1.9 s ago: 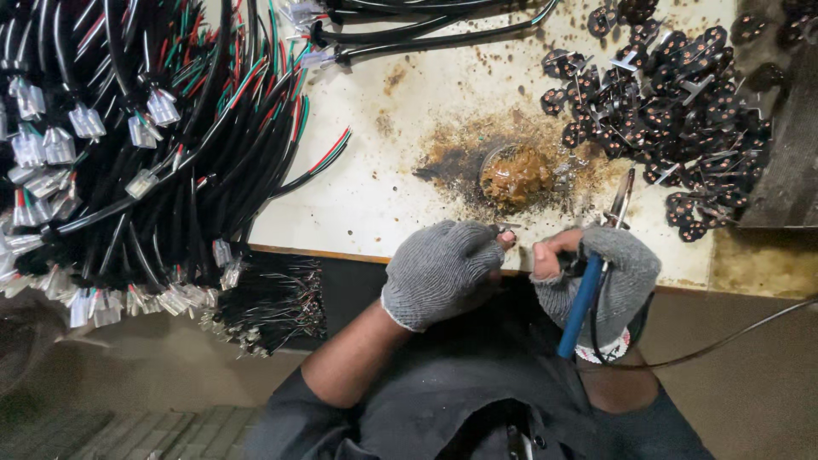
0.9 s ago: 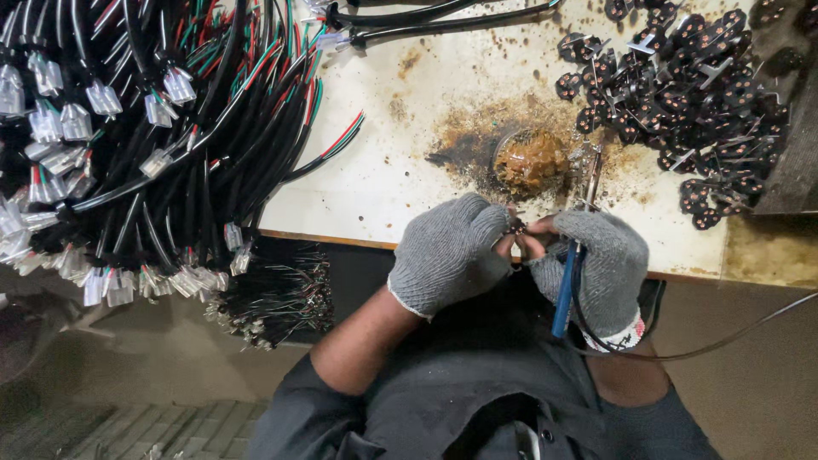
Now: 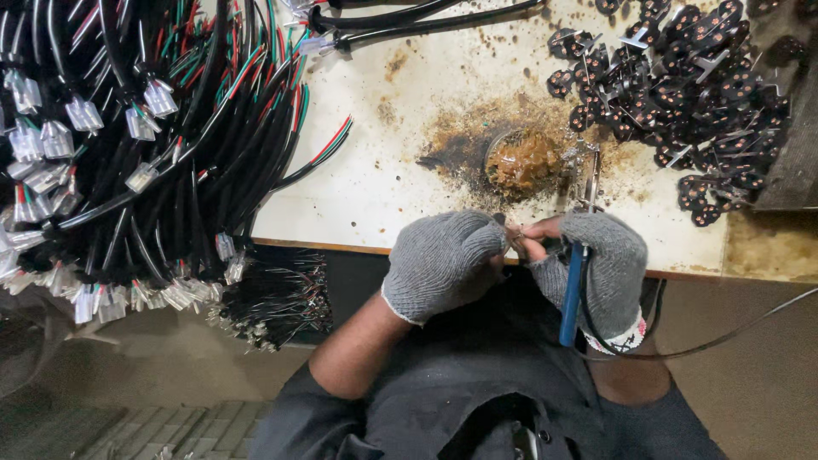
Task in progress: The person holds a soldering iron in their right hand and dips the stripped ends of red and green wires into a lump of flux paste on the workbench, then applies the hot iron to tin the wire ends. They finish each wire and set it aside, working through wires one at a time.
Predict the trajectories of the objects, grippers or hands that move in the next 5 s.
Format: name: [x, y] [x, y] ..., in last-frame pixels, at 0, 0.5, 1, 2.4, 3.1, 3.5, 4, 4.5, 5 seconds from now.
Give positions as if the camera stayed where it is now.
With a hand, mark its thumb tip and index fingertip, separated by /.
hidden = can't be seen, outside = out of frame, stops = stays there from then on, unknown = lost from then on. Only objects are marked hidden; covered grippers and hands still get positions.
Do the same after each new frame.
blue-handled soldering iron: [579, 248] [607, 247] [587, 247] [616, 256] [566, 239] [550, 245] [550, 246] [552, 244] [604, 259]
black cable with red and green wires: [166, 165] [166, 165] [166, 165] [166, 165] [166, 165] [189, 138] [229, 197] [275, 161] [482, 264]
small round black contact plate: [514, 238] [511, 233] [517, 234] [516, 233] [509, 220] [496, 223] [499, 225] [499, 223] [507, 232]
left hand: [497, 258]/[499, 244] [506, 253]/[501, 234] [510, 248]/[507, 230] [504, 270]/[522, 231] [373, 288]/[388, 254] [219, 127]/[208, 131] [211, 171]/[203, 187] [283, 162]/[267, 151] [485, 267]/[468, 261]
right hand: [527, 239]/[532, 226] [536, 225]/[550, 219] [528, 239]/[535, 225] [548, 229]/[576, 212] [505, 237]/[530, 222] [500, 239]/[517, 221] [500, 237]/[519, 219] [501, 237]/[520, 218] [522, 266]/[541, 252]

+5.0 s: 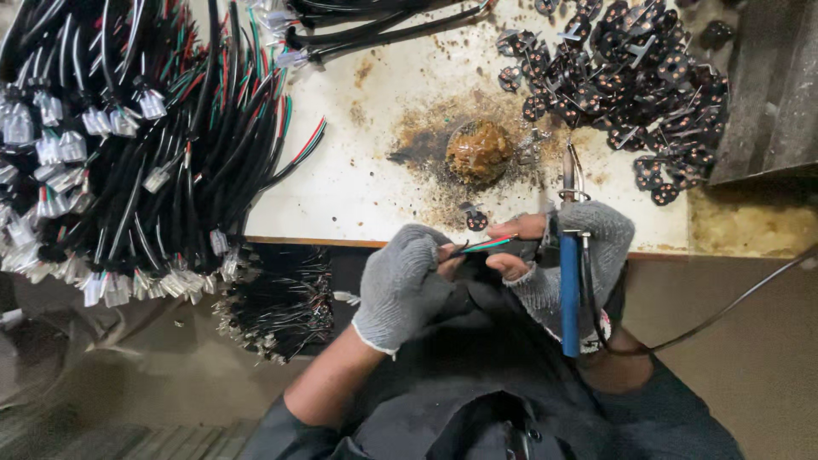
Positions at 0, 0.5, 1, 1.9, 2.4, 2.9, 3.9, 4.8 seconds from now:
blue-handled soldering iron: [569, 243] [578, 235] [569, 236] [574, 240] [568, 236] [571, 255] [535, 249] [549, 289]
black cable with red and green wires: [454, 253] [473, 254] [463, 255] [444, 246] [464, 252] [464, 249] [430, 187] [460, 238]
left hand: [462, 259]/[444, 253] [490, 266]/[480, 250] [481, 273]/[479, 250] [466, 252]/[467, 236] [476, 267]/[469, 260] [486, 261]/[470, 248] [457, 193]/[443, 191] [470, 253]/[468, 234]
right hand: [492, 254]/[511, 241] [501, 252]/[519, 242] [492, 262]/[513, 252] [510, 256]/[573, 217] [497, 250]/[515, 245] [506, 264]/[536, 242] [486, 240]/[500, 223] [518, 292]/[522, 260]

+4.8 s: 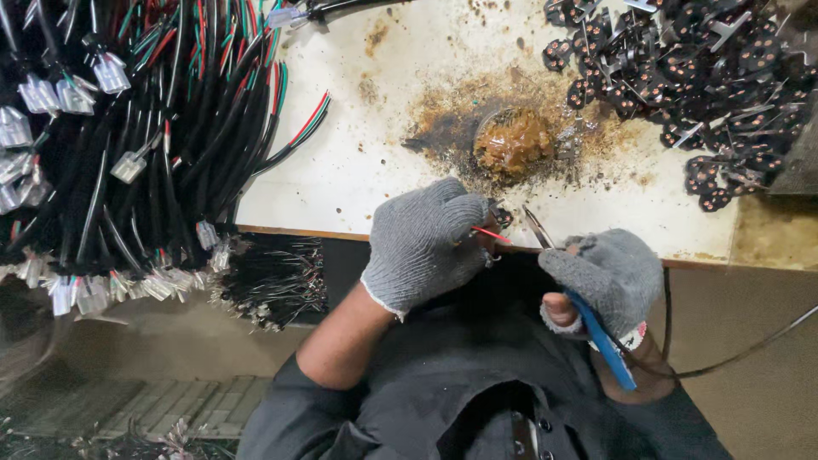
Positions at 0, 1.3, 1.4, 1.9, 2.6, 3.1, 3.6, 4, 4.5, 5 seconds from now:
blue-handled soldering iron: [575, 294] [565, 306] [574, 308] [564, 311] [593, 289] [601, 234] [627, 274] [611, 274] [628, 271] [618, 268]
black cable with red and green wires: [479, 233] [493, 231] [491, 231] [494, 232] [493, 227] [497, 224] [502, 256] [504, 253] [515, 258] [507, 257]
small round black contact plate: [501, 217] [501, 217] [501, 217] [501, 217] [501, 217] [504, 219] [517, 229] [514, 212] [532, 229] [519, 216]
left hand: [487, 247]/[487, 228] [493, 241]/[484, 225] [493, 240]/[486, 221] [497, 244]/[483, 226] [494, 234]/[488, 217] [500, 233]/[486, 221] [496, 263]/[491, 261] [492, 268]/[491, 259] [506, 273]/[508, 259] [501, 274]/[498, 251]
right hand: [540, 295]/[546, 259] [544, 287]/[537, 267] [544, 286]/[539, 267] [541, 290]/[536, 269] [555, 274]/[570, 249] [536, 232]/[569, 201] [529, 277]/[543, 241] [541, 264]/[559, 249] [537, 269]/[548, 252] [532, 263]/[541, 252]

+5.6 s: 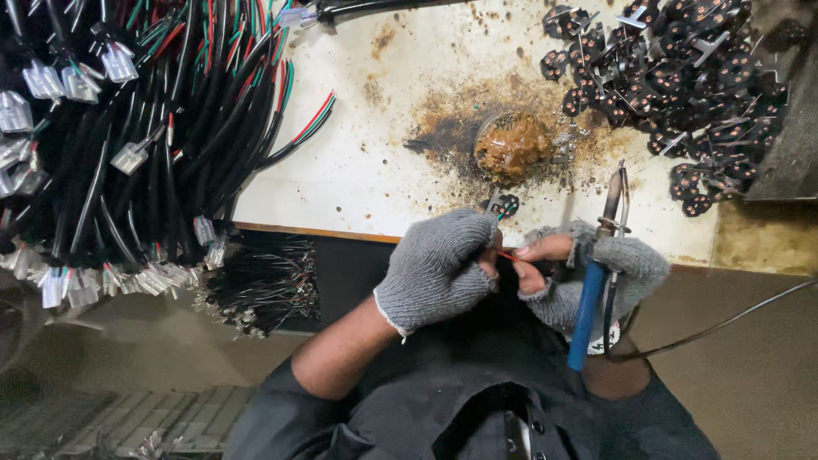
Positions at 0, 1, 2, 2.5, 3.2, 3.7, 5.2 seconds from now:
blue-handled soldering iron: [597, 266] [627, 224] [625, 240] [597, 276] [538, 258] [547, 262] [540, 311]
black cable with red and green wires: [497, 252] [431, 160] [454, 161] [448, 269] [476, 237] [480, 228] [484, 227]
small round black contact plate: [506, 204] [432, 89] [457, 96] [490, 233] [493, 230] [496, 227] [493, 223]
left hand: [493, 259]/[491, 246] [457, 163]/[438, 160] [473, 164]/[460, 156] [465, 300]/[453, 284] [480, 249]/[466, 239] [484, 247]/[475, 233] [490, 250]/[484, 229]
right hand: [521, 269]/[529, 254] [544, 224]/[596, 192] [544, 229]/[626, 226] [507, 265]/[530, 227] [498, 236]/[500, 216] [504, 238]/[512, 226] [524, 300]/[521, 280]

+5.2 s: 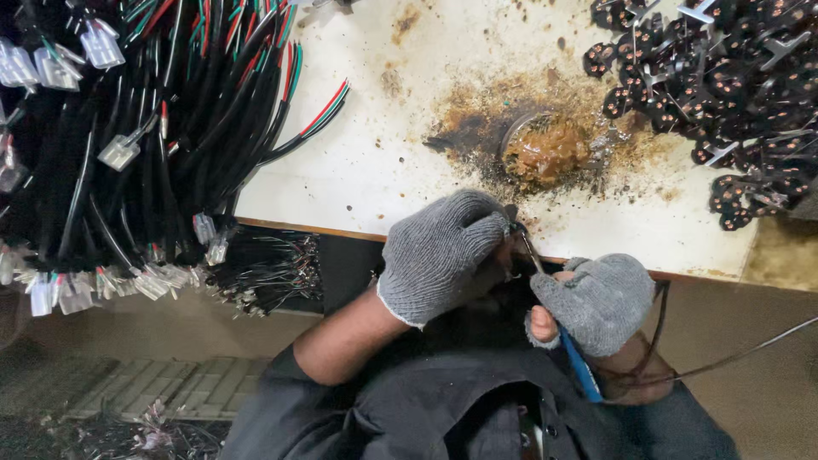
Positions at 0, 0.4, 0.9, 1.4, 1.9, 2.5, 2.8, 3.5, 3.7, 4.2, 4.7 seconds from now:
blue-handled soldering iron: [553, 313] [557, 311] [569, 317] [558, 314] [580, 310] [585, 308] [582, 314] [600, 305] [638, 280] [587, 258] [585, 252]
black cable with red and green wires: [502, 227] [507, 230] [508, 229] [508, 230] [508, 230] [508, 228] [507, 224] [508, 226] [507, 225] [504, 224] [420, 252]
left hand: [506, 251]/[502, 230] [507, 248]/[504, 227] [505, 253]/[502, 229] [507, 244]/[504, 227] [506, 258]/[508, 227] [506, 234]/[504, 221] [507, 228]/[502, 220] [511, 236]/[503, 225] [514, 231]/[503, 226] [506, 231]/[502, 226] [410, 270]/[407, 244]
right hand: [536, 300]/[534, 280] [546, 295]/[535, 278] [545, 300]/[542, 276] [535, 307]/[537, 284] [550, 296]/[564, 278] [559, 289]/[567, 272] [555, 291]/[561, 274] [574, 290]/[579, 272] [590, 282]/[587, 272] [529, 239]/[534, 219] [531, 235]/[534, 215]

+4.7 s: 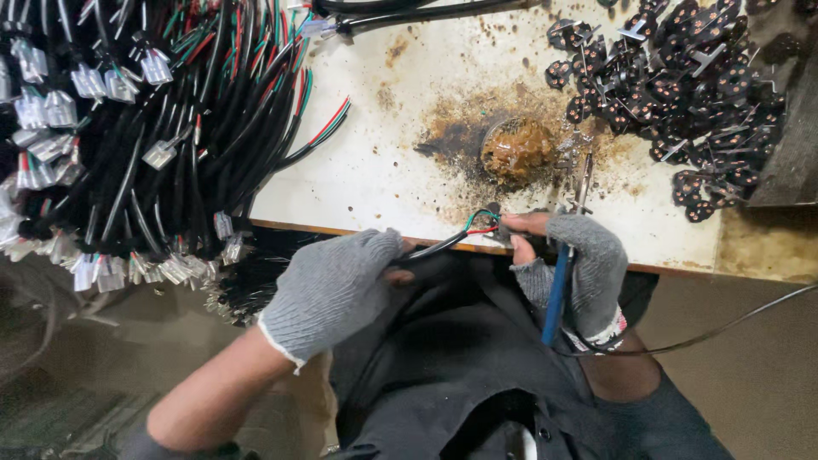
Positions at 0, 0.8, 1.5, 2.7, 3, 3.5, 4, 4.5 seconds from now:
blue-handled soldering iron: [566, 250] [591, 246] [649, 259] [593, 270] [591, 279] [598, 237] [566, 237] [557, 240]
small round black contact plate: hidden hidden hidden [508, 268] [504, 254] [496, 214] stops
left hand: [407, 271]/[404, 247] [563, 451]/[605, 453] [538, 416]/[551, 390] [495, 282]/[500, 258] [503, 268]/[493, 249] [493, 243]/[493, 238] [440, 262]/[436, 255] [231, 188]/[188, 165]
right hand: [517, 238]/[518, 218] [529, 238]/[564, 225] [598, 225]/[608, 208] [523, 282]/[587, 251] [519, 281]/[557, 258] [542, 230]/[576, 206] [501, 232]/[531, 228] [494, 230]/[522, 220]

